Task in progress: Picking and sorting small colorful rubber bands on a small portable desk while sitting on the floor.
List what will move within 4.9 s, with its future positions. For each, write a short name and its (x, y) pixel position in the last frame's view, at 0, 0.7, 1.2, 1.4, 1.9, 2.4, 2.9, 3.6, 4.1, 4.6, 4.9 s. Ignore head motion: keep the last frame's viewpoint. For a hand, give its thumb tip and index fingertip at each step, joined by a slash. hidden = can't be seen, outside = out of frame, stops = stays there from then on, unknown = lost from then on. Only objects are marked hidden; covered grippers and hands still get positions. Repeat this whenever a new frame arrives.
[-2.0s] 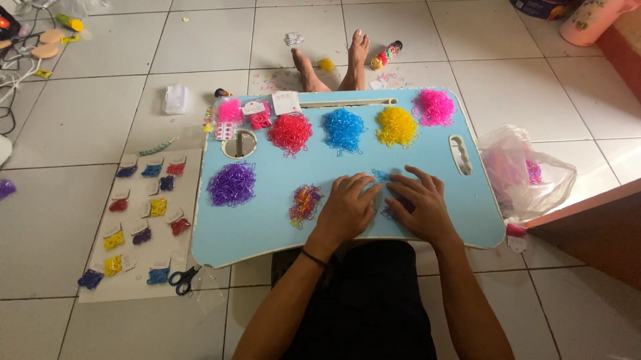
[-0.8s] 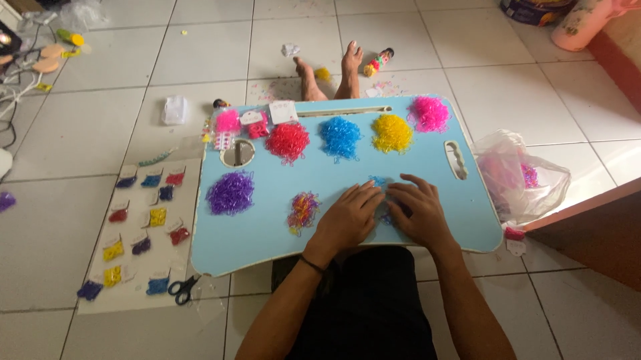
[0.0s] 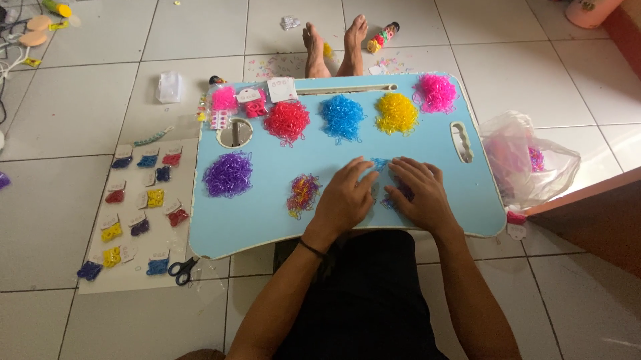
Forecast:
small clump of mixed-color rubber bands: hidden hidden (382, 192) (372, 186) (364, 183) (371, 179) (375, 183) (368, 186) stops
left hand: (368, 186)/(377, 172) (379, 196)/(385, 174) (386, 209)/(383, 184) (380, 201)/(382, 189) (375, 194)/(376, 189) (379, 191)/(380, 182) (389, 201)/(388, 189) (375, 182)/(375, 170) (346, 166)/(360, 166) (344, 167)/(357, 172) (343, 166)/(356, 172)
right hand: (384, 191)/(388, 166) (406, 185)/(427, 143) (385, 206)/(386, 176) (386, 201)/(385, 180) (391, 194)/(388, 184) (398, 189)/(390, 179) (406, 183)/(393, 178) (416, 180)/(410, 166) (385, 155)/(383, 165) (381, 150)/(379, 159) (379, 127)/(375, 136)

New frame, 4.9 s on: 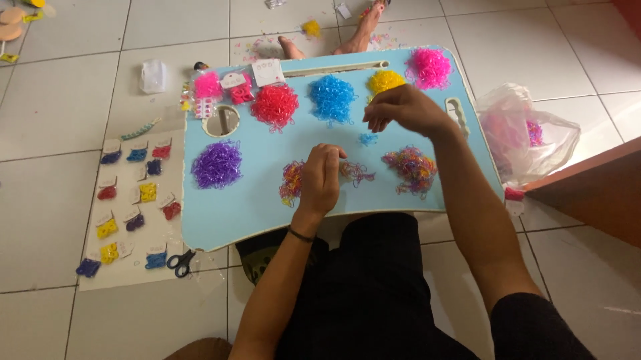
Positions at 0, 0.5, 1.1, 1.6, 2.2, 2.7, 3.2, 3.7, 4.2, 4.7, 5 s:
small bunch of blue rubber bands: (368, 138) (341, 126) (330, 124) (333, 123) hidden hidden hidden hidden hidden hidden hidden
left hand: (332, 153)/(346, 159) (334, 152)/(346, 163) (337, 152)/(348, 165) (341, 155)/(350, 168) (375, 179)/(372, 164) (369, 177)/(372, 170) (366, 177)/(369, 174) stops
right hand: (370, 109)/(366, 120) (344, 109)/(337, 115) (334, 125)/(327, 137) (345, 106)/(340, 117) (393, 139)/(394, 126) (375, 181)/(371, 153) (379, 181)/(376, 160) (385, 171)/(380, 160) (388, 167)/(385, 154) (381, 185)/(381, 151) (382, 185)/(383, 148)

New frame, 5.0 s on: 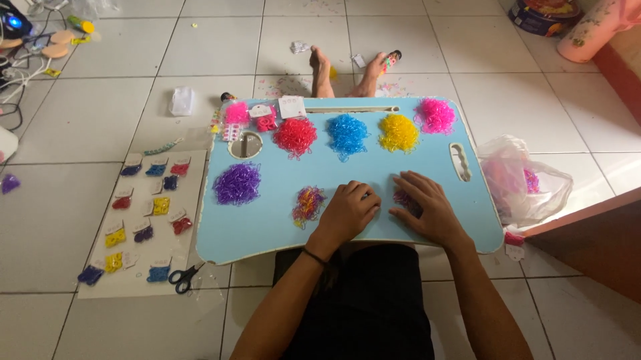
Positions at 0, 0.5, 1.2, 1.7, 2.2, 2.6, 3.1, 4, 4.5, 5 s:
right hand: (390, 214)/(392, 180) (390, 212)/(398, 174) (391, 211)/(399, 173) (389, 214)/(399, 174) (390, 212)/(400, 172) (391, 212)/(399, 174) (390, 213)/(399, 174) (396, 206)/(411, 168) stops

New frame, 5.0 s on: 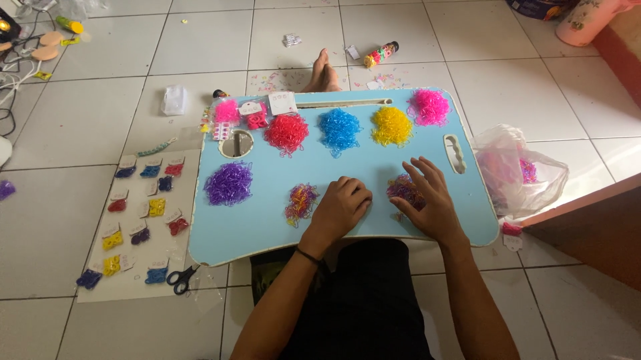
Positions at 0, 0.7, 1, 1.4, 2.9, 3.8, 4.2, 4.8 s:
small clump of mixed-color rubber bands: hidden hidden hidden hidden hidden (355, 201) (355, 201) (341, 202)
left hand: (369, 201)/(369, 199) (368, 202)/(367, 200) (368, 203)/(368, 201) (369, 201)/(368, 199) (369, 201)/(369, 200) (351, 194)/(355, 180) (348, 189)/(354, 176) (339, 199)/(341, 191)
right hand: (389, 200)/(401, 164) (433, 169)/(439, 157) (426, 152)/(432, 142) (381, 212)/(389, 179) (387, 195)/(385, 179) (387, 195)/(390, 178) stops

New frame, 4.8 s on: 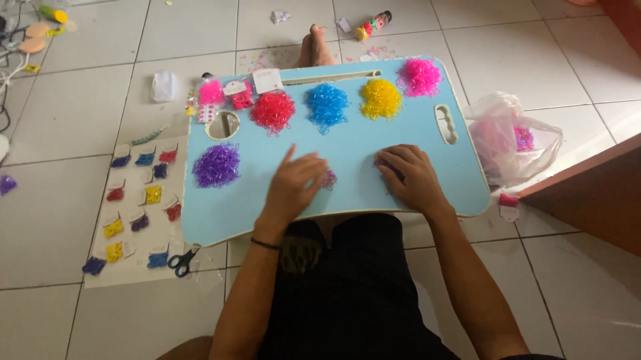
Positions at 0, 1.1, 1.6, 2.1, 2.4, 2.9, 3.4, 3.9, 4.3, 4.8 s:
small tuft of multicolored rubber bands: hidden hidden hidden hidden hidden hidden hidden hidden (378, 166) (363, 170)
left hand: (326, 176)/(328, 168) (321, 185)/(301, 157) (325, 184)/(326, 167) (317, 177)/(319, 166) (317, 176)/(317, 164) (322, 182)/(316, 164) (314, 178)/(312, 172) (372, 176)/(374, 154) (371, 173)/(372, 164) (374, 173)/(367, 168)
right hand: (378, 168)/(377, 156) (378, 171)/(377, 159) (377, 173)/(377, 159) (371, 181)/(371, 154) (375, 176)/(375, 162) (375, 188)/(376, 154) (375, 162)/(373, 160) (374, 178)/(380, 145) (388, 173)/(386, 152) (379, 176)/(379, 162)

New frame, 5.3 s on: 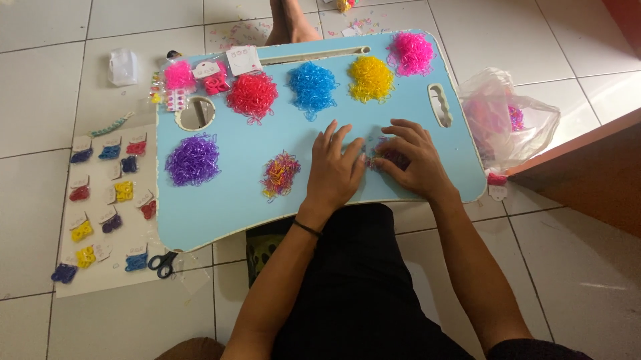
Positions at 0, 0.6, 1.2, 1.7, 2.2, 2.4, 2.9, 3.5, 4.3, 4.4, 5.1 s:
left hand: (362, 155)/(363, 139) (362, 161)/(370, 144) (360, 159)/(367, 139) (358, 158)/(366, 141) (358, 161)/(364, 152) (357, 162)/(363, 153) (357, 161)/(363, 142) (354, 158)/(359, 140) (352, 157)/(356, 144) (358, 161)/(367, 142) (324, 117)/(328, 102)
right hand: (374, 163)/(376, 149) (374, 164)/(376, 152) (375, 161)/(378, 149) (370, 165)/(370, 147) (370, 164)/(372, 147) (370, 163)/(373, 149) (373, 162)/(378, 155) (366, 167)/(368, 140) (368, 168)/(371, 138) (370, 165)/(372, 134) (375, 160)/(377, 134)

